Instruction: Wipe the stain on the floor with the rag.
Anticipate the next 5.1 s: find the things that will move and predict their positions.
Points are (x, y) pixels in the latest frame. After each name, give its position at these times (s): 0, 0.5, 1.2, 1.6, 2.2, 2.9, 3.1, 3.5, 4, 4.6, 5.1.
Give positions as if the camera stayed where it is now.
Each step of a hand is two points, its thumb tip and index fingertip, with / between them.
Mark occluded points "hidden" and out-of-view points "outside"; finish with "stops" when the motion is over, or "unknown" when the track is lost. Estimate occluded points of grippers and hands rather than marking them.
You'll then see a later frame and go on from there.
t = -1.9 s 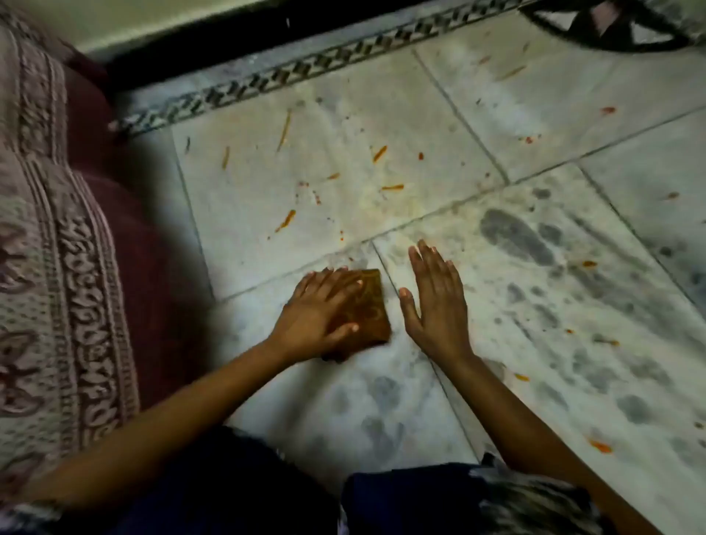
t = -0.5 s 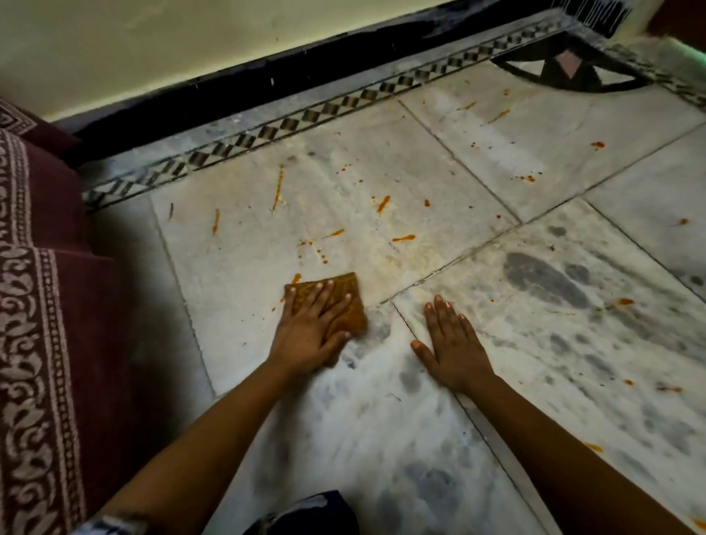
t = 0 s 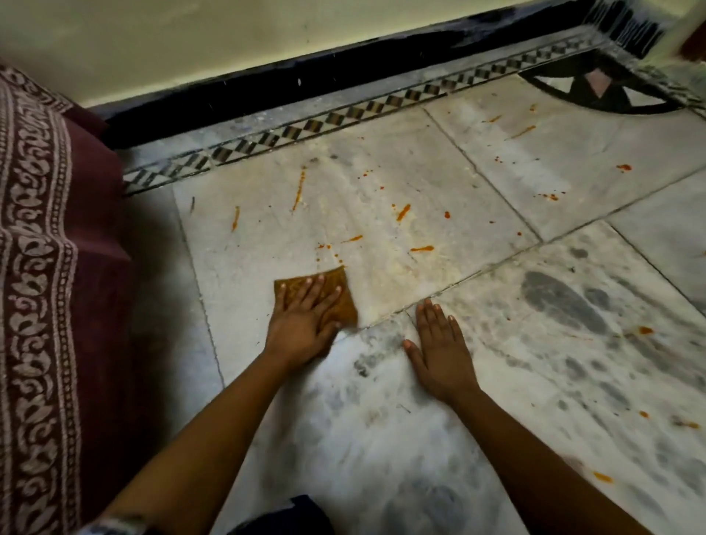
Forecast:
brown folded rag: (316, 306) (257, 316) (297, 302) (310, 255) (333, 277) (357, 250) (367, 279) (395, 273) (401, 269) (398, 228) (416, 208)
left hand: (339, 318)/(335, 282) (289, 321)/(276, 290) (330, 313)/(323, 275) (344, 259)/(337, 233) (357, 294)/(363, 264) (387, 263)/(384, 234) (389, 297)/(391, 267) (412, 295)/(424, 267) (418, 291)/(432, 271) (420, 245)/(416, 213) (435, 226)/(438, 200)
right hand: (406, 338)/(420, 304) (378, 323)/(390, 292) (377, 324)/(390, 290) (379, 322)/(391, 289) (386, 321)/(395, 291) (444, 293)/(461, 264) (453, 283)/(472, 258) (451, 286)/(468, 262) (454, 289)/(472, 267) stops

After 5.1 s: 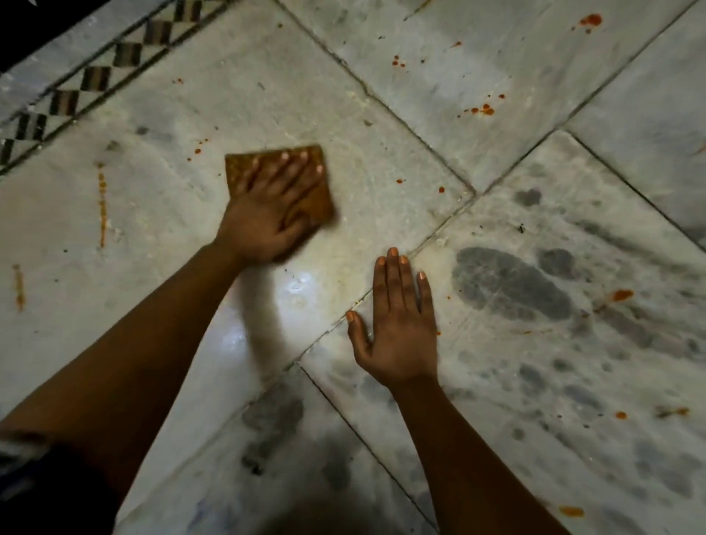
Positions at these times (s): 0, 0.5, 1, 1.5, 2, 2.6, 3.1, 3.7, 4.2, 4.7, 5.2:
brown folded rag: (280, 194) (392, 161) (383, 193) (296, 209) (243, 237) (225, 206) (205, 189) (210, 104) (280, 70) (304, 112) (251, 123)
left hand: (314, 216)/(314, 166) (423, 192)/(437, 149) (394, 238)/(424, 197) (327, 236)/(328, 185) (277, 260)/(265, 201) (265, 213)/(237, 163) (240, 204)/(222, 157) (248, 115)/(237, 78) (314, 85)/(309, 48) (338, 139)/(343, 88) (284, 140)/(280, 99)
right hand: (354, 306)/(386, 257) (353, 307)/(385, 258) (352, 308)/(384, 259) (354, 307)/(384, 258) (355, 298)/(382, 257) (320, 215)/(347, 167) (323, 217)/(350, 174) stops

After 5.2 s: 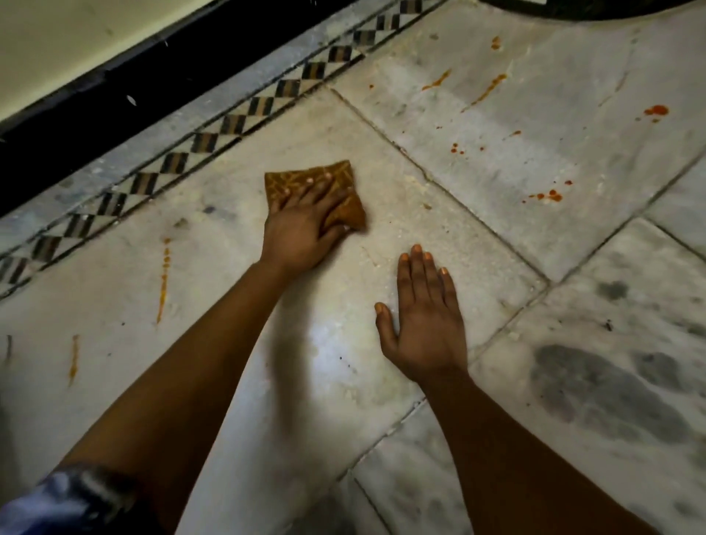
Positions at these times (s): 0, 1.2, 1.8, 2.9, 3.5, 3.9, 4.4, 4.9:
brown folded rag: (314, 205) (65, 400) (95, 341) (138, 234) (143, 225) (90, 271) (76, 291) (126, 364)
left hand: (346, 222)/(343, 183) (111, 381)/(73, 353) (137, 335)/(111, 296) (166, 224)/(149, 205) (172, 211)/(155, 194) (113, 257)/(99, 240) (115, 281)/(84, 254) (147, 351)/(137, 316)
right hand: (382, 302)/(409, 257) (233, 360)/(245, 307) (235, 358)/(248, 304) (235, 358)/(248, 306) (234, 358)/(247, 306) (235, 357)/(248, 305) (234, 359)/(248, 307) (224, 368)/(241, 310)

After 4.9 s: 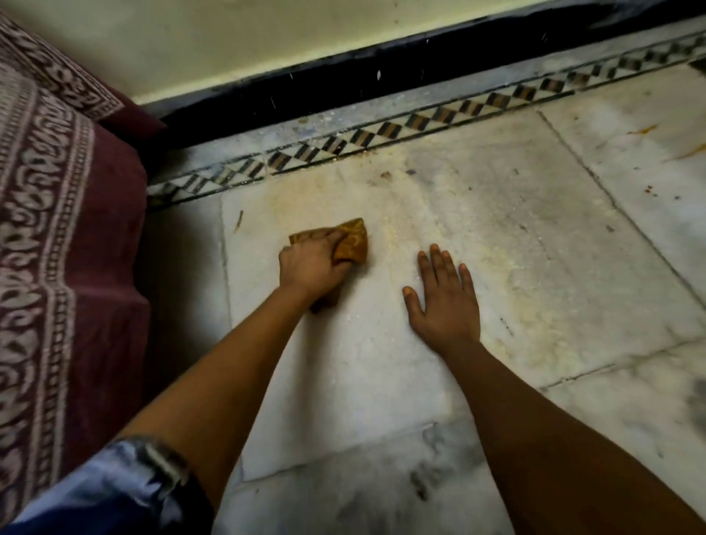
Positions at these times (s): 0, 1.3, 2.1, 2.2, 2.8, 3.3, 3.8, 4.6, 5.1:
brown folded rag: (331, 257) outside outside outside outside outside (678, 218) (644, 203) (613, 173)
left hand: (356, 252)/(347, 228) outside outside outside outside outside outside (681, 211)/(690, 198) (637, 173)/(648, 165)
right hand: (407, 287)/(422, 253) outside outside outside outside outside outside outside outside

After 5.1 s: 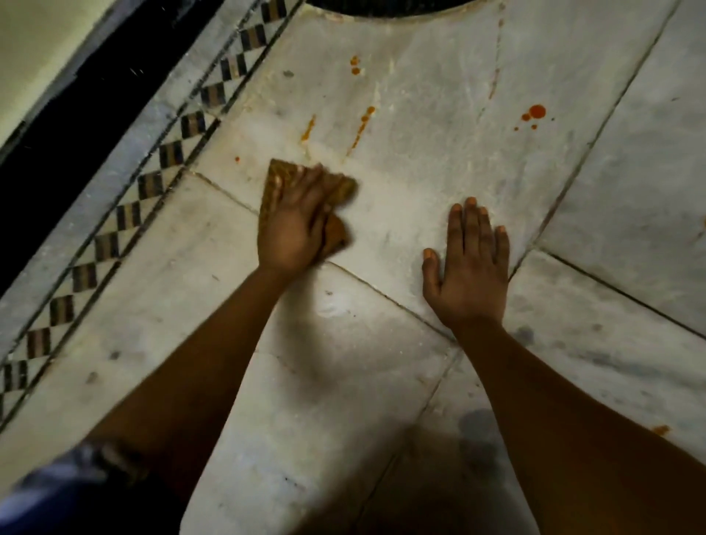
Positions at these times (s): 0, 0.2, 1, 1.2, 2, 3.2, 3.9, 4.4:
brown folded rag: (304, 212) (266, 177) (353, 161) (323, 156) (315, 177) (324, 88) (442, 134) (485, 35)
left hand: (322, 202)/(331, 176) (280, 163)/(287, 137) (389, 157)/(385, 114) (352, 143)/(351, 110) (345, 175)/(351, 141) (353, 64)/(334, 36) (478, 124)/(487, 86) (522, 23)/outside
right hand: (430, 247)/(462, 207) (431, 247)/(464, 206) (431, 246)/(461, 208) (438, 237)/(461, 199) (438, 223)/(461, 176) (437, 219)/(459, 171) (559, 158)/(614, 125) (556, 160)/(609, 130)

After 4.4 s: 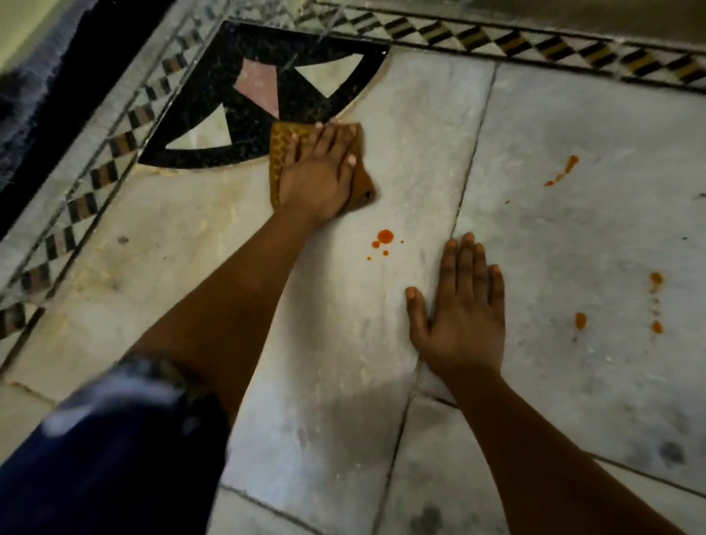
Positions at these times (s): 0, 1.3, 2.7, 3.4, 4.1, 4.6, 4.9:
brown folded rag: (320, 168) (306, 115) (360, 215) (367, 257) (309, 197) (322, 365) outside
left hand: (348, 155)/(347, 125) (335, 94)/(328, 73) (394, 221)/(412, 189) (393, 275)/(422, 248) (356, 193)/(342, 157) (367, 379)/(368, 323) (321, 500)/(348, 471)
right hand: (414, 285)/(457, 242) (415, 285)/(457, 243) (424, 285)/(466, 237) (439, 277)/(475, 239) (433, 277)/(474, 239) (442, 275)/(470, 248) (479, 500)/(478, 421)

